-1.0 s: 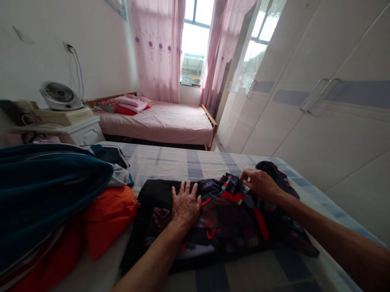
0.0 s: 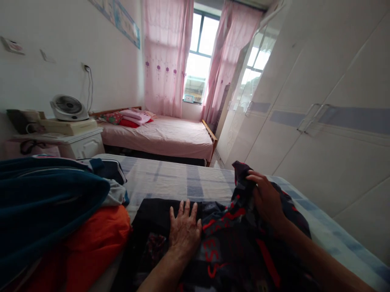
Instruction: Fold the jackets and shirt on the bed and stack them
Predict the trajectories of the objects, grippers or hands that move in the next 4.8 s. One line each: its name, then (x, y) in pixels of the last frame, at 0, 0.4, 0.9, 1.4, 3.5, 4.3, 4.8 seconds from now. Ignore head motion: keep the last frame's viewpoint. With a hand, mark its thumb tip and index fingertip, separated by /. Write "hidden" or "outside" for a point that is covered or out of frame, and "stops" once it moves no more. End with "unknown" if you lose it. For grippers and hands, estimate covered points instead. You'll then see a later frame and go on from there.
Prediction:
black camouflage jacket with red lettering: (225, 243) (218, 251) (221, 246) (220, 240) (243, 251) (242, 255) (235, 251)
left hand: (198, 219)/(196, 203) (197, 219)/(195, 204) (194, 215)/(192, 202) (192, 214)/(190, 202) (121, 258)/(106, 230) (149, 276)/(148, 238) unknown
right hand: (255, 185)/(244, 178) (259, 239)/(245, 230) (275, 205)/(265, 203) (281, 201)/(288, 191) (272, 215)/(262, 209) (277, 231)/(261, 219) (283, 244)/(276, 245)

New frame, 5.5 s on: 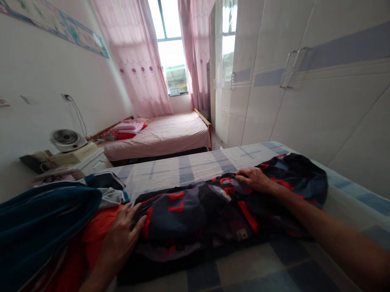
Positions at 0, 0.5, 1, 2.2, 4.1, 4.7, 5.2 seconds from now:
black camouflage jacket with red lettering: (222, 213) (222, 210) (219, 210) (216, 221) (176, 244) (179, 223) (183, 217)
left hand: (146, 213)/(141, 202) (165, 233)/(169, 217) (164, 219)/(163, 205) (217, 215)/(218, 199) unknown
right hand: (236, 176)/(237, 179) (238, 171)/(239, 172) (237, 182)/(231, 175) (279, 196)/(269, 189) (155, 202)/(155, 195) (187, 190)/(197, 193) (216, 210)/(217, 195)

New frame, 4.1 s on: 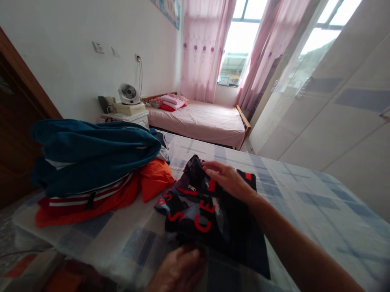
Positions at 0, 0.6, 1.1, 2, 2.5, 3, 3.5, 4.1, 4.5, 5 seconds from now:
black camouflage jacket with red lettering: (213, 215) (220, 201) (220, 198) (216, 193) (215, 195) (222, 202) (217, 198) (215, 203) (213, 196) (214, 195)
right hand: (205, 174)/(202, 168) (235, 177)/(239, 185) (255, 208)/(256, 196) (243, 159)/(239, 166) (238, 167)/(237, 158) (227, 162)/(222, 156) (194, 153)/(197, 157) (226, 176)/(226, 169) stops

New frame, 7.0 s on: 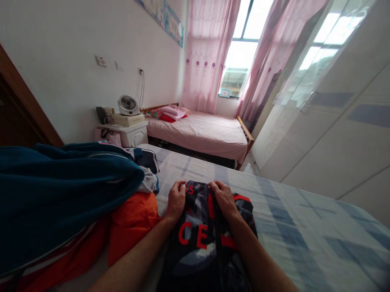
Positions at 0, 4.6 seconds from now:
left hand: (184, 186)/(187, 183) (197, 242)/(201, 238)

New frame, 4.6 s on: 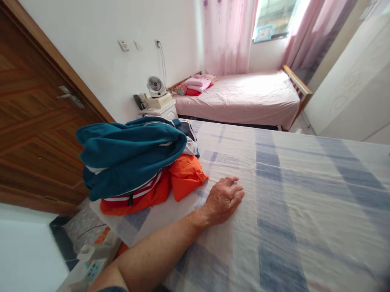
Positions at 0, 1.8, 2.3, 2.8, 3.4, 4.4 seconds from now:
teal varsity jacket with letter A: (133, 154) (206, 168) (220, 219) (211, 209) (192, 218) (291, 263)

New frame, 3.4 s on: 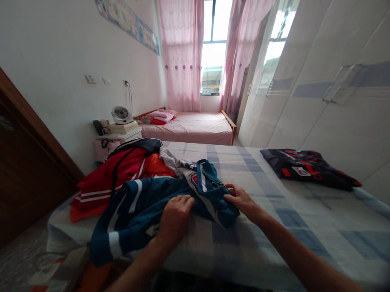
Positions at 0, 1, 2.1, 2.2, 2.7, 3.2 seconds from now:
teal varsity jacket with letter A: (168, 203) (211, 177) (208, 173) (205, 167) (203, 182) (202, 182)
left hand: (189, 206)/(196, 201) (186, 117)/(189, 117) (193, 138)/(191, 138) (191, 122)/(188, 120) (179, 164)/(179, 163) (184, 164)/(182, 161)
right hand: (222, 195)/(220, 188) (296, 147)/(294, 143) (289, 157)/(286, 155) (280, 133)/(279, 132) (250, 167)/(252, 164) (249, 158)/(245, 157)

